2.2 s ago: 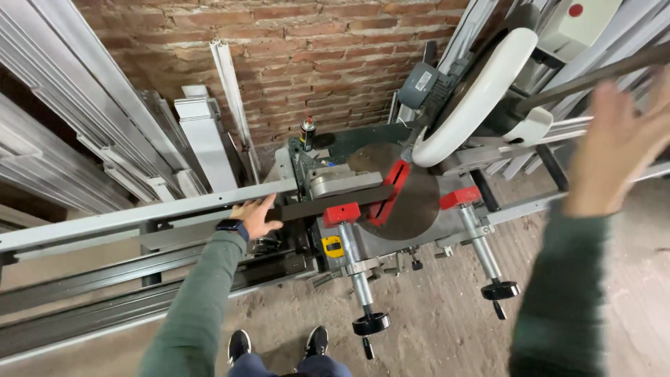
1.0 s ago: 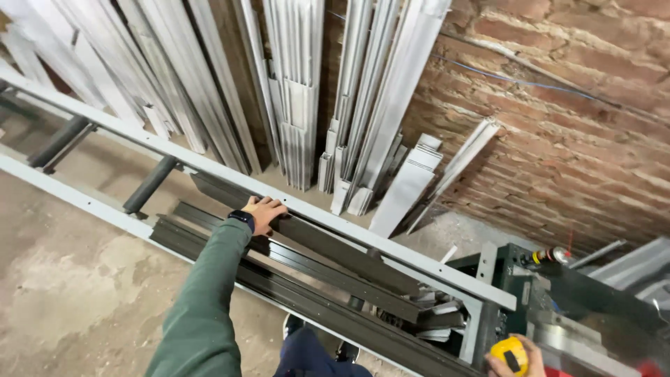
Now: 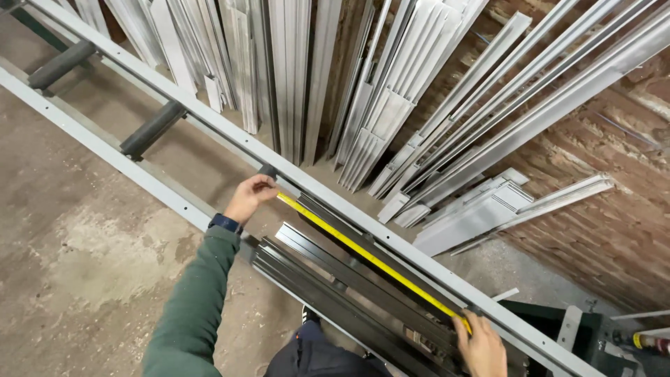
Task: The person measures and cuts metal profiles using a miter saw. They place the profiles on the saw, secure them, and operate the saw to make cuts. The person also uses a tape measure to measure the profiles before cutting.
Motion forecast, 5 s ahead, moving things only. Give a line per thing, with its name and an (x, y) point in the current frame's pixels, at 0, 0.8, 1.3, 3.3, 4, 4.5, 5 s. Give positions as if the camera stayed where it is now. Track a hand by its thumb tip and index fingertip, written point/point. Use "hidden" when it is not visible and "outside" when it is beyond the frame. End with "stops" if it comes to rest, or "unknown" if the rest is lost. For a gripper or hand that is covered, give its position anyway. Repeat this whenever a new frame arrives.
yellow tape measure: (465, 325) (477, 336) (493, 342) outside outside (561, 376) outside
left hand: (280, 196)/(280, 190) (290, 203)/(292, 195) (340, 245)/(349, 236) unknown
right hand: (453, 319)/(461, 310) (469, 326)/(472, 322) (486, 334)/(489, 333) (554, 372)/outside (554, 370)/(556, 375) (552, 370)/(554, 374) (561, 371)/(561, 374)

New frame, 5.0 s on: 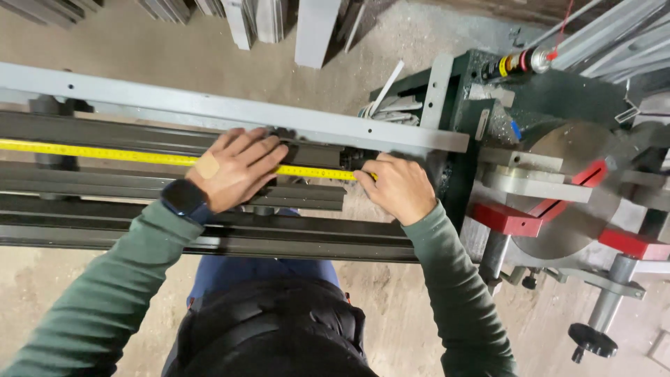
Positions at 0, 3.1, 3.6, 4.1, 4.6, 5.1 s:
dark metal profile with mitered end: (173, 141) (173, 141) (173, 141) (173, 141) (208, 157) (269, 131)
dark grooved metal profile: (131, 185) outside outside outside outside hidden
yellow tape measure: (374, 177) hidden hidden hidden (469, 227) (469, 227)
left hand: (269, 176)/(278, 147) outside outside outside outside (91, 176)/(97, 138)

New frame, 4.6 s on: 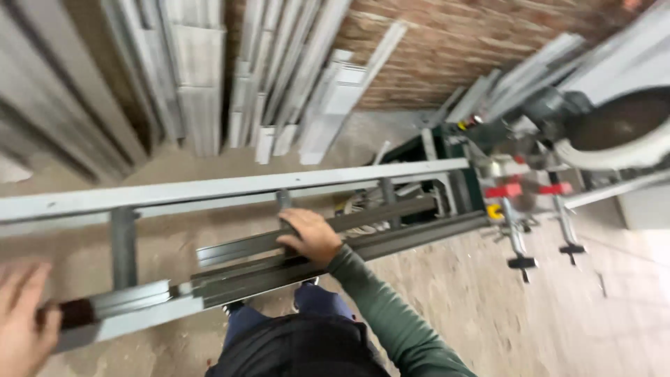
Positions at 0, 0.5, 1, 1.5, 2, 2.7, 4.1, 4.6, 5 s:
dark metal profile with mitered end: (319, 230) (335, 205) (390, 182) (383, 189) (379, 187) (379, 189) (383, 183) stops
screw clamp with red jaw and black handwheel: (513, 230) (513, 230) (513, 230) (513, 230) (513, 230) (517, 231) (526, 230) (516, 231) (492, 231)
left hand: (65, 301)/(54, 265) (337, 227)/(326, 208) (470, 198)/(460, 177) (463, 197)/(454, 178) (504, 191)/(500, 178) (508, 189)/(501, 177) stops
right hand: (281, 244)/(281, 216) (387, 222)/(386, 196) (500, 190)/(506, 173) (535, 232)/(546, 222) (570, 269)/(579, 262) (560, 266)/(567, 256) (559, 267)/(564, 256) (540, 276)/(553, 265) (513, 275)/(511, 269)

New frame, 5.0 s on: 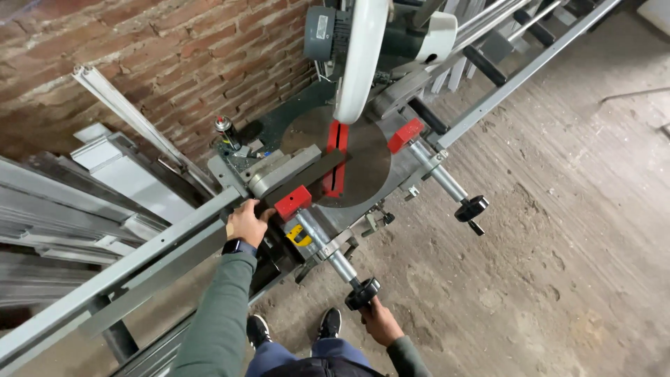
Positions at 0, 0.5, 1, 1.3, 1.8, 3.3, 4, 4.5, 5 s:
dark metal profile with mitered end: (220, 239) (217, 244) (219, 247) (215, 249) (214, 254) (212, 249) (216, 247) (223, 236) (234, 225)
miter saw head with white guard and lever: (361, 50) (361, 50) (387, 35) (373, 45) (327, 99) (323, 113) (331, 119) (342, 124) (351, 135)
left hand: (273, 209)/(257, 202) (273, 211)/(257, 207) (275, 218)/(256, 207) (260, 213)/(257, 206) (261, 213)/(257, 206) (259, 214)/(256, 205) (260, 212)/(256, 201) (264, 213)/(259, 199) (273, 211)/(266, 197)
right hand: (362, 309)/(365, 296) (567, 126)/(567, 89) outside outside (411, 244)/(418, 266) (372, 290)/(381, 308) (367, 295)/(379, 319) (364, 302)/(373, 323) (361, 313)/(375, 328)

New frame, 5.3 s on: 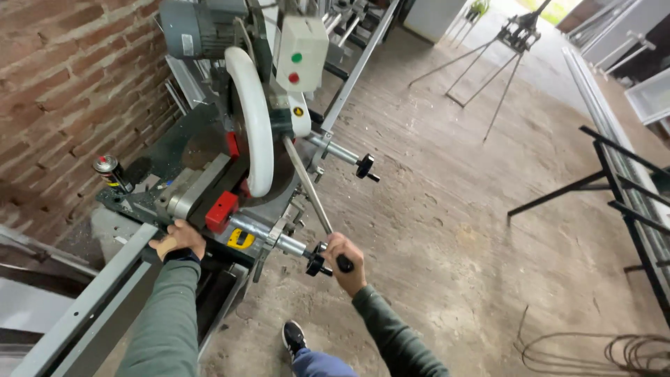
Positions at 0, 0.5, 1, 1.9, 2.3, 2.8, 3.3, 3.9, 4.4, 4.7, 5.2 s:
dark metal profile with mitered end: (155, 266) (153, 269) (149, 272) (43, 320) outside (139, 276) (134, 287) (148, 280) (151, 274) (155, 266) (155, 265)
miter saw head with white guard and lever: (254, 120) (243, 49) (237, 39) stops
left hand: (188, 232)/(176, 225) (188, 233)/(177, 226) (187, 235)/(171, 226) (84, 294)/(76, 285) outside (169, 255)/(150, 244) (162, 268)/(142, 266) (196, 231)/(176, 233) (195, 231)/(179, 236) stops
right hand: (323, 251)/(336, 256) outside (324, 154)/(312, 152) (183, 289)/(160, 241) (34, 376)/(18, 347) (221, 333)/(210, 307) (327, 286)/(321, 277) (337, 263)/(330, 259) (337, 247)/(332, 245) (334, 249)/(329, 245) (327, 254)/(323, 245)

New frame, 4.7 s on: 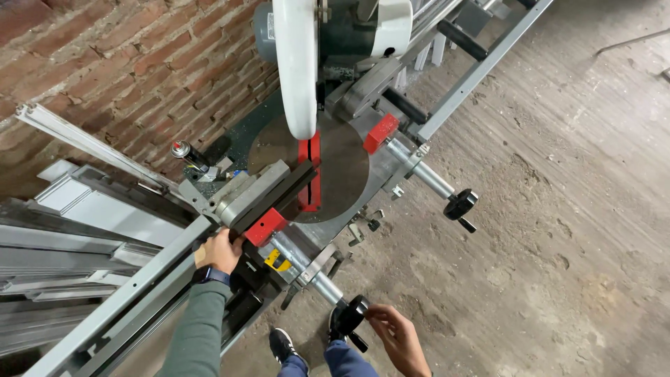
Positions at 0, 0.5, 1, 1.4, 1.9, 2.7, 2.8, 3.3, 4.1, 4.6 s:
dark metal profile with mitered end: (197, 266) (198, 264) (200, 272) (199, 269) (195, 270) (185, 283) (186, 284) (185, 285) (182, 284) (187, 280)
miter saw head with white guard and lever: (296, 54) (296, 54) (296, 54) (296, 54) (296, 54) (217, 112) (207, 140) (213, 164) (232, 165) (265, 162)
right hand: (372, 321)/(368, 312) (361, 322)/(362, 309) (358, 325)/(362, 290) (351, 334)/(354, 306) (359, 317)/(363, 280) (432, 188)/(459, 235) (397, 284)/(411, 311) (346, 357)/outside (337, 356)/outside (336, 354)/outside

